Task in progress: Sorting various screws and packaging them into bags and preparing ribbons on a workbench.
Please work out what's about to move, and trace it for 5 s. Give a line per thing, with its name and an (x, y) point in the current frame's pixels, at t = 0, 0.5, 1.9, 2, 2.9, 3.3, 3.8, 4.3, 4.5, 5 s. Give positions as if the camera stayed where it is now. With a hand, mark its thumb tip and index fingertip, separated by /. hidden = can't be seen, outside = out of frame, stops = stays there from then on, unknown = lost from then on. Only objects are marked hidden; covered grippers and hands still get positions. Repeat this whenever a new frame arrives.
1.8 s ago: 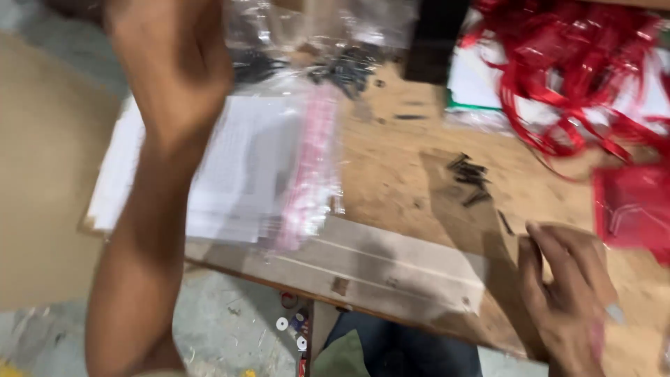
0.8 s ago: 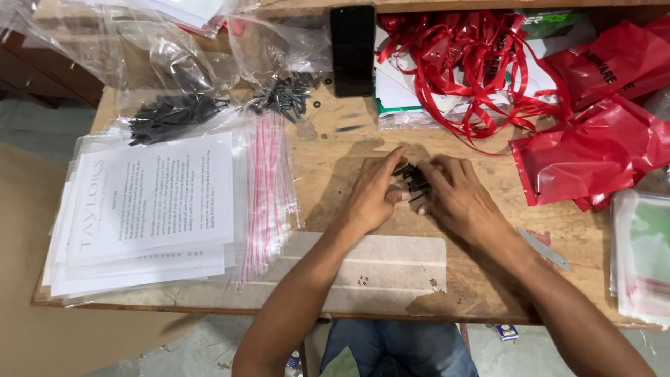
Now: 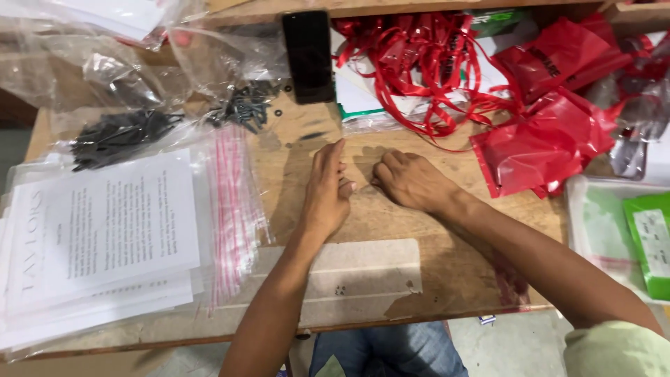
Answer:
bunch of black screws: (378, 178) hidden (453, 182) (478, 181) (537, 192) (520, 182) (455, 231) (411, 231) hidden hidden
small red plastic hardware pouch: (513, 157) (513, 157) (513, 157) (513, 157) (397, 117) (318, 136) (367, 210) (366, 208) (373, 206) (384, 212)
left hand: (353, 186)/(344, 140) (368, 181)/(370, 166) (506, 139)/(516, 120) (528, 107)/(549, 92) (411, 125)/(401, 118) (326, 202)/(341, 167) (410, 267)/(390, 247) (414, 247)/(412, 237) (418, 249)/(415, 236) (376, 233)/(370, 221)
right hand: (378, 183)/(385, 173) (421, 137)/(417, 142) (479, 154)/(461, 144) (504, 156)/(496, 157) (582, 162)/(572, 164) (547, 158)/(538, 163) (464, 209)/(444, 214) (412, 218)/(405, 220) (405, 208)/(391, 205) (381, 225)/(368, 216)

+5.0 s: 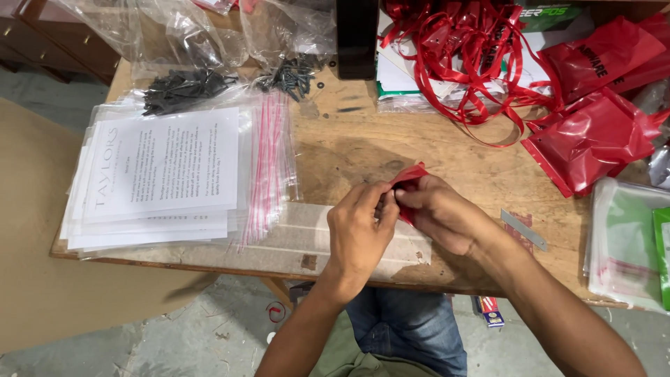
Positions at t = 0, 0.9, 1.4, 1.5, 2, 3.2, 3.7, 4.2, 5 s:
small red plastic hardware pouch: (406, 188) (380, 196) (394, 216) (381, 207) (384, 218) (404, 150) (384, 156) (383, 170) (377, 163)
left hand: (392, 195)/(388, 183) (357, 215)/(356, 192) (402, 276)/(357, 190) (394, 236)/(369, 189) (358, 230)/(350, 197) (374, 157)/(380, 164) (362, 156)/(368, 153) (360, 161)/(367, 166) (350, 158)/(353, 157)
right hand: (399, 193)/(388, 184) (409, 190)/(407, 174) (406, 176)/(403, 175) (406, 174)/(401, 172) (384, 223)/(369, 188) (429, 160)/(407, 168) (415, 160)/(410, 152) (411, 184)/(413, 163) (405, 164)/(403, 164)

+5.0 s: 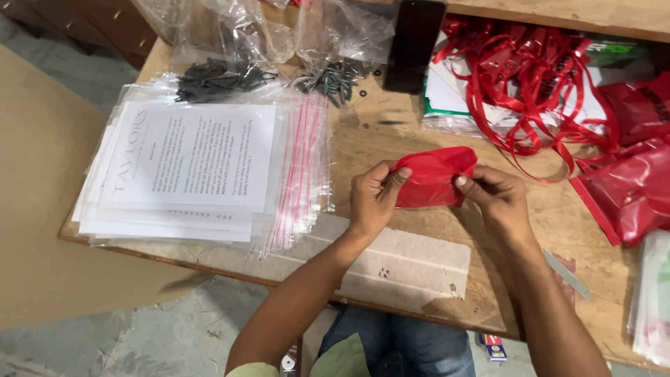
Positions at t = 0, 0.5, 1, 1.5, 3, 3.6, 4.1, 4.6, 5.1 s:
small red plastic hardware pouch: (433, 178) (413, 181) (427, 190) (430, 188) (435, 195) (438, 195) (436, 198) (438, 198) (440, 192)
left hand: (408, 170)/(407, 169) (400, 169)/(401, 170) (419, 179)/(420, 178) (411, 177)/(412, 167) (402, 180)/(417, 170) (421, 185)/(419, 172) (419, 182)/(422, 172) (409, 191)/(426, 184) (424, 189)/(421, 162)
right hand: (459, 182)/(456, 182) (449, 190)/(447, 187) (458, 184)/(453, 177) (461, 180)/(460, 170) (467, 182)/(463, 185) (460, 186)/(458, 181) stops

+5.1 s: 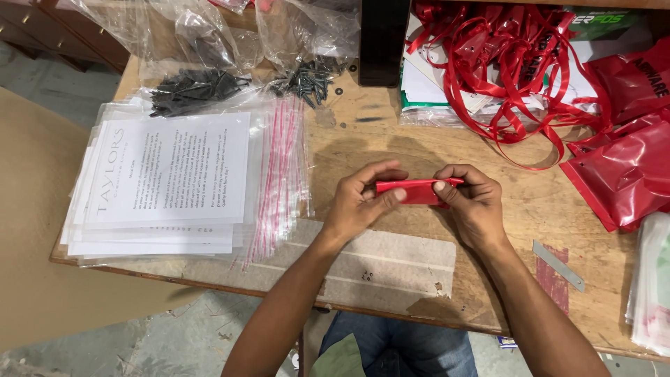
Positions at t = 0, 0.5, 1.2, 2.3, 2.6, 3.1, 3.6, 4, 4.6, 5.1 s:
small red plastic hardware pouch: (418, 192) (417, 191) (415, 200) (416, 195) (416, 206) (421, 210) (421, 205) (423, 206) (427, 207) (425, 199)
left hand: (399, 190)/(396, 161) (420, 204)/(414, 182) (407, 191)/(409, 181) (408, 192)/(408, 181) (409, 194)/(409, 184) (406, 191)/(406, 183) (404, 192)/(407, 182) (405, 191)/(407, 181) (393, 196)/(411, 189) (410, 195)/(405, 159)
right hand: (437, 185)/(438, 178) (443, 181)/(446, 178) (423, 199)/(426, 188) (421, 203)/(423, 180) (429, 196)/(426, 183) (438, 191)/(434, 187) (441, 192)/(441, 183) (441, 197)/(438, 178) (456, 193)/(446, 188) (446, 189)/(442, 185)

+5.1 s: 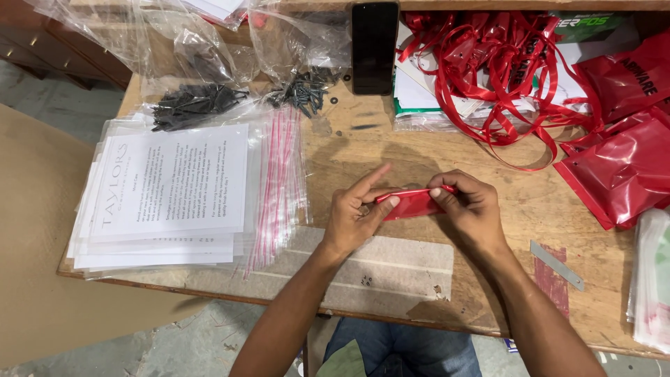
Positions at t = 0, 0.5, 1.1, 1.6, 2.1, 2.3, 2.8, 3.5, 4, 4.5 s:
left hand: (396, 199)/(390, 165) (395, 198)/(398, 188) (407, 212)/(412, 200) (392, 199)/(397, 189) (394, 205)/(397, 193) (392, 200)/(396, 193) (399, 209)/(398, 193) (395, 209)/(394, 195) (394, 205)/(397, 193) (395, 215)/(394, 192)
right hand: (432, 193)/(429, 189) (425, 193)/(440, 181) (428, 196)/(421, 185) (413, 209)/(424, 198) (417, 208)/(408, 193) (407, 221)/(399, 195) (412, 205)/(407, 195) stops

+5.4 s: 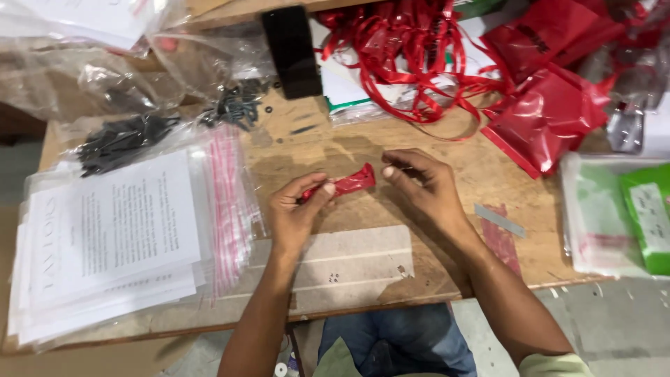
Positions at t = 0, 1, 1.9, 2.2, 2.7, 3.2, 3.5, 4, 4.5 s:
small red plastic hardware pouch: (341, 184) (363, 196) (362, 196) (358, 200) (361, 205) (357, 207) (352, 228) (274, 338) outside
left hand: (330, 190)/(328, 176) (355, 202)/(352, 187) (353, 204)/(350, 189) (351, 205)/(343, 178) (353, 206)/(353, 198) (351, 211)/(344, 194) (344, 239)/(343, 220) (259, 363)/(256, 349) outside
right hand: (387, 171)/(386, 156) (392, 184)/(383, 167) (378, 211)/(365, 180) (375, 199)/(368, 193) (369, 200)/(363, 197) (369, 204)/(362, 198) (365, 225)/(358, 219) (314, 329)/(299, 299) (268, 310)/(271, 291)

